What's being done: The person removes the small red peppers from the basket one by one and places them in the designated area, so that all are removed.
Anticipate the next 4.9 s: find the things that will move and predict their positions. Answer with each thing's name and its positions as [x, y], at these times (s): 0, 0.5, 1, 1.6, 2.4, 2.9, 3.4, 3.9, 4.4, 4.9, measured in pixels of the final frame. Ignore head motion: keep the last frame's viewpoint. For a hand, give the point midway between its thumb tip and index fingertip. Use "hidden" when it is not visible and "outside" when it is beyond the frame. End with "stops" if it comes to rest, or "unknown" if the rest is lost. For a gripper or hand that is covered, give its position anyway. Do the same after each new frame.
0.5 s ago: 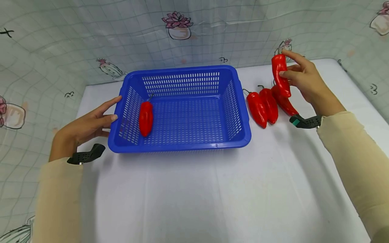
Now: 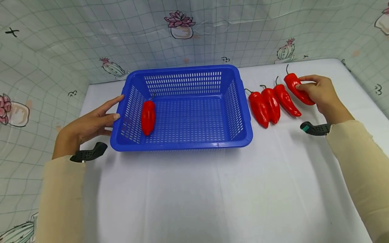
small red pepper: [299, 89] [298, 93] [298, 98] stops
right hand: [298, 80] [300, 88] [305, 85] [227, 57] [163, 88] [152, 101] [146, 108] [140, 108] [138, 105] [138, 100]

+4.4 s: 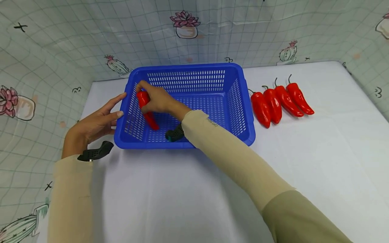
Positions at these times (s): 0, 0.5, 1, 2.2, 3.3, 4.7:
small red pepper: [147, 111] [147, 109] [150, 108] [171, 98] [263, 79] [311, 97]
right hand: [142, 102] [142, 98] [143, 100] [165, 88] [258, 66] [308, 84]

